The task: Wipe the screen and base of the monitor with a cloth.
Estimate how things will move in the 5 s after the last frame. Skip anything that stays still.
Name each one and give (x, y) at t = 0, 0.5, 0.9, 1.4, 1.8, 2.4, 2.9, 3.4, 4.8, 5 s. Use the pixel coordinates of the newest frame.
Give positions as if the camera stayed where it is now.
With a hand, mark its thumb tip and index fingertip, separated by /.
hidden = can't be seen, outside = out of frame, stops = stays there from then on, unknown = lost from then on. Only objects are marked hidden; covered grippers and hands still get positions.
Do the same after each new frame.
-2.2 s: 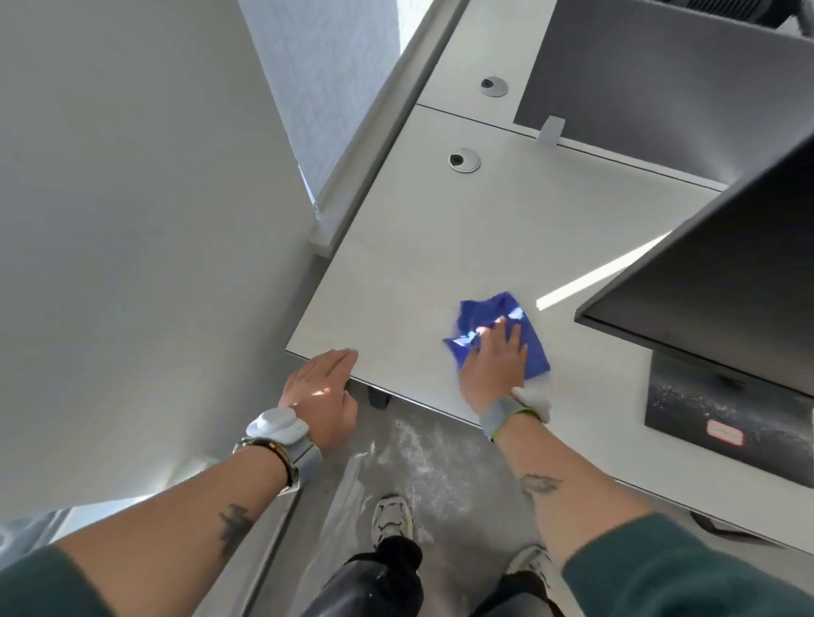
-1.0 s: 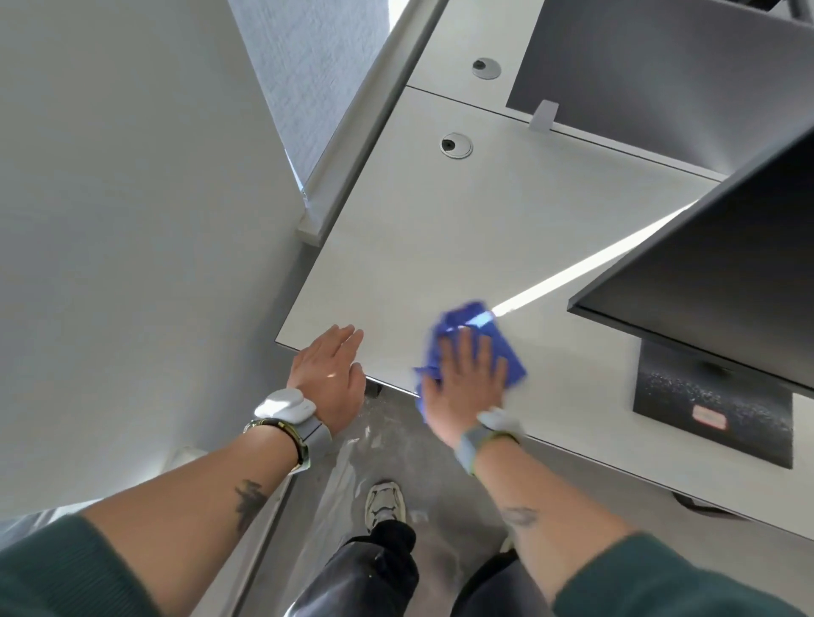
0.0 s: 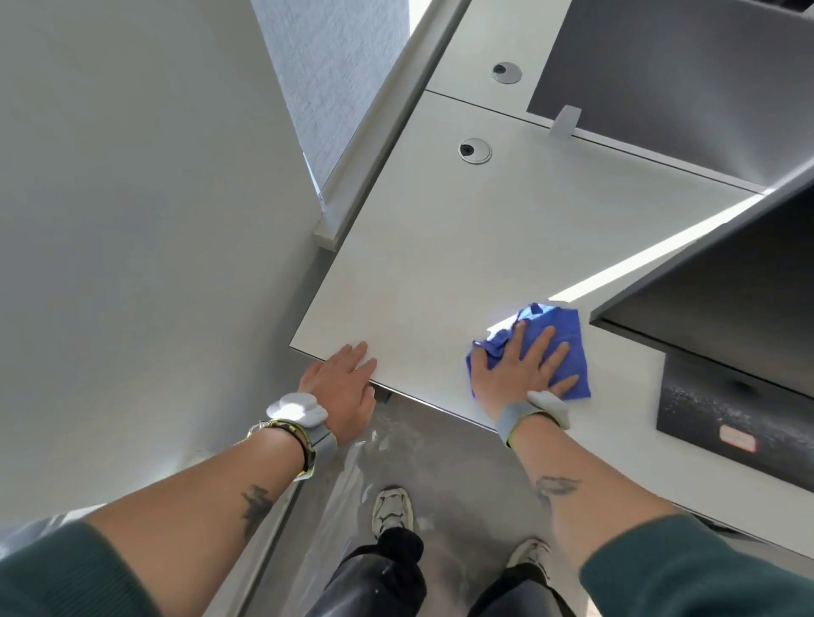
blue cloth: (534, 347) (590, 358) (604, 397) (650, 355) (653, 371) (723, 487) outside (806, 435) (719, 395) (707, 401)
left hand: (370, 381)/(372, 350) (413, 391)/(419, 349) (501, 414)/(507, 365) (601, 451)/(580, 376) (612, 465)/(584, 378) (655, 514)/(625, 403) (687, 500)/(649, 389) (696, 504)/(656, 390) (688, 503)/(652, 389) (686, 500)/(661, 390)
right hand: (482, 347)/(522, 326) (559, 355)/(580, 331) (579, 437)/(583, 407) (644, 379)/(628, 369) (639, 391)/(640, 377) (709, 568)/(705, 507) (805, 433)/(789, 438) (768, 444)/(785, 424) (703, 407)/(694, 388) (701, 438)/(679, 398)

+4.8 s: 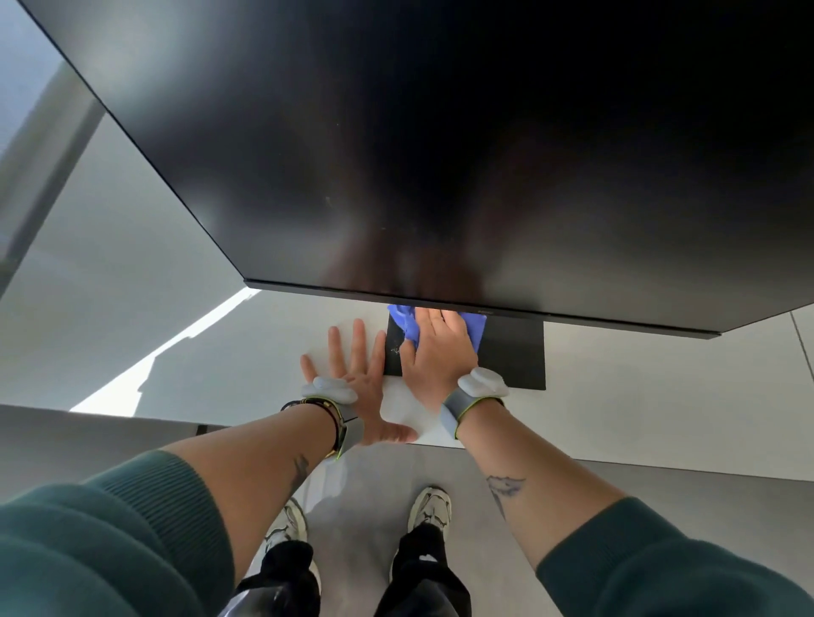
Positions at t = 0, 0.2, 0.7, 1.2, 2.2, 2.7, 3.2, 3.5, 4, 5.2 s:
blue cloth: (436, 323) (425, 333) (443, 383) (463, 336) (503, 338) (523, 332) (544, 325) (519, 319) (462, 371) (559, 378)
left hand: (415, 439)/(378, 335) (414, 436)/(382, 334) (353, 379)/(355, 337) (386, 396)/(401, 334) (380, 398)/(402, 336) (365, 403)/(403, 339) (359, 398)/(402, 341) (358, 397)/(402, 343) (316, 406)/(332, 354) (375, 421)/(389, 360)
right hand: (416, 339)/(421, 323) (417, 370)/(409, 336) (444, 426)/(433, 390) (418, 362)/(432, 331) (444, 350)/(470, 323) (409, 331)/(404, 337) (483, 307)/(487, 323) (487, 327)/(486, 335) (453, 432)/(437, 399) (525, 438)/(535, 392)

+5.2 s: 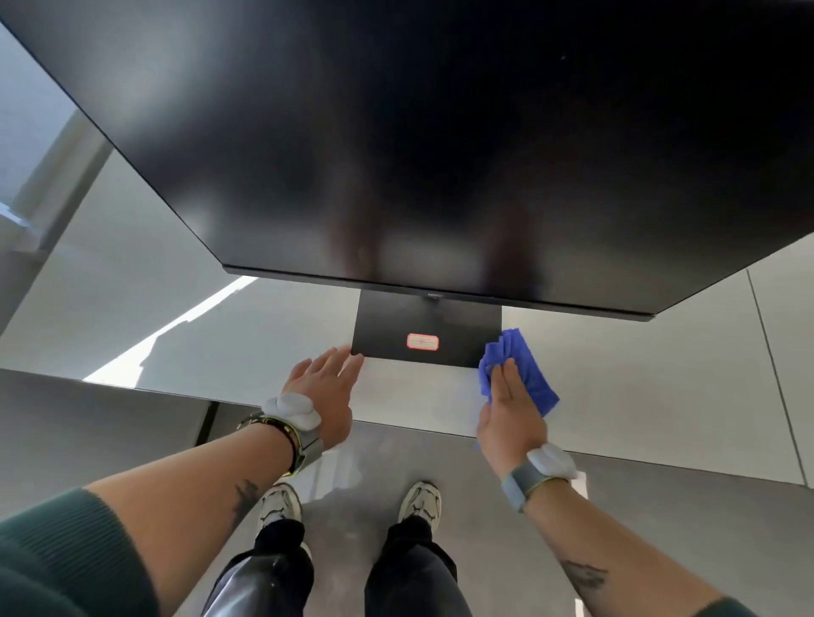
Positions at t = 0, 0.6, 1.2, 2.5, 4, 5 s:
blue cloth: (518, 370) (511, 376) (443, 359) (241, 438) (479, 224) (495, 340)
black monitor with rectangular base: (445, 153) (450, 201) (433, 189) (446, 206) stops
left hand: (341, 400)/(358, 346) (358, 398)/(350, 353) (350, 417)/(356, 377) (207, 412)/(227, 399) (364, 320)/(403, 282) (329, 362)/(358, 342)
right hand: (484, 425)/(496, 382) (491, 414)/(487, 396) (403, 389)/(423, 354) (259, 470)/(251, 435) (503, 246)/(522, 214) (511, 346)/(522, 346)

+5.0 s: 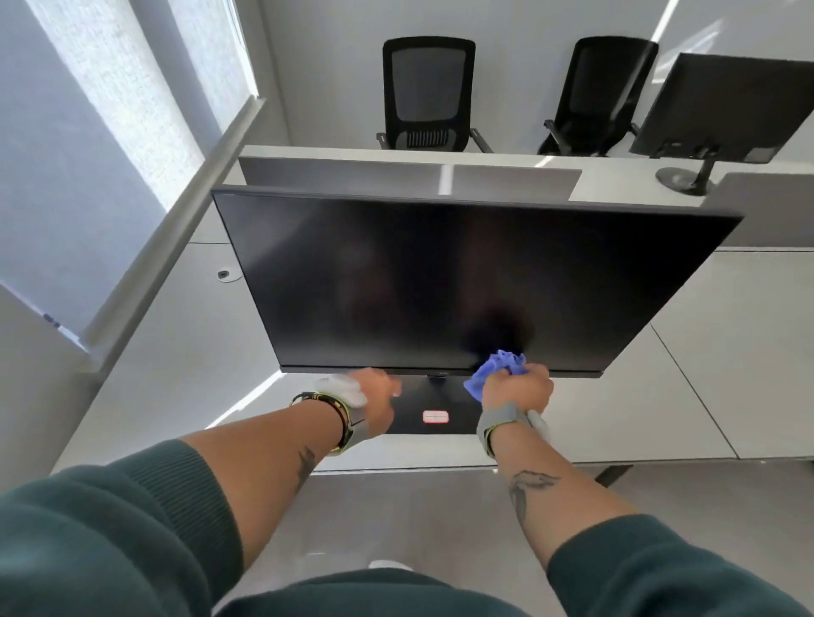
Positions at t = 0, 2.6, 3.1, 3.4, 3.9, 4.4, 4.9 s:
blue cloth: (495, 370) (620, 397) outside outside outside outside outside
left hand: (385, 402)/(399, 389) (529, 431)/(517, 425) outside outside outside outside outside
right hand: (507, 372)/(514, 371) (637, 402)/(636, 402) outside outside outside outside outside

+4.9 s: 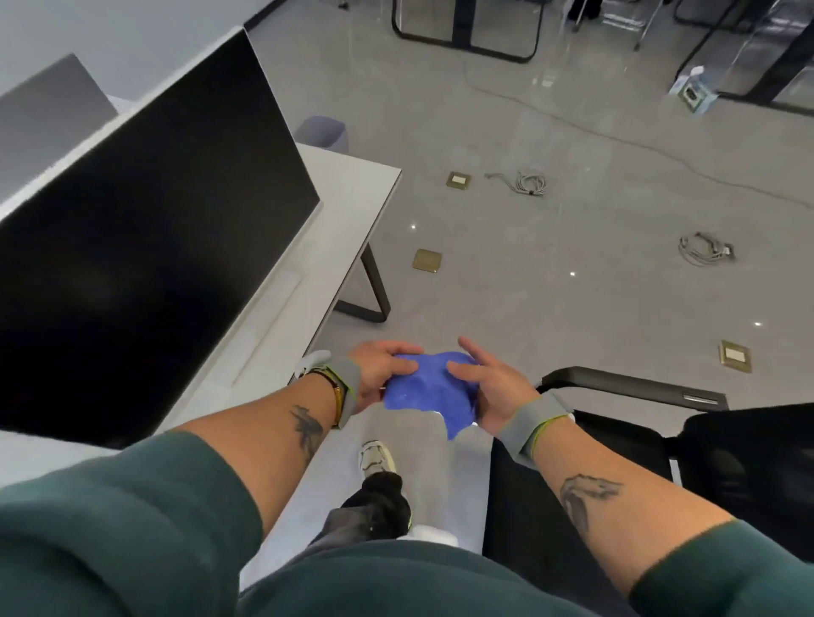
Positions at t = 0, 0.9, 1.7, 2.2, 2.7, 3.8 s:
blue cloth: (432, 388) (493, 164) (334, 91) (251, 156) (249, 161) (257, 159)
left hand: (415, 370)/(419, 354) (473, 152)/(476, 156) (312, 85)/(311, 88) (237, 166)/(240, 171) (252, 173)/(254, 179) (269, 158)/(246, 171)
right hand: (445, 370)/(454, 342) (504, 158)/(504, 154) (341, 83)/(344, 78) (246, 140)/(252, 140) (233, 145)/(251, 145) (262, 156)/(238, 165)

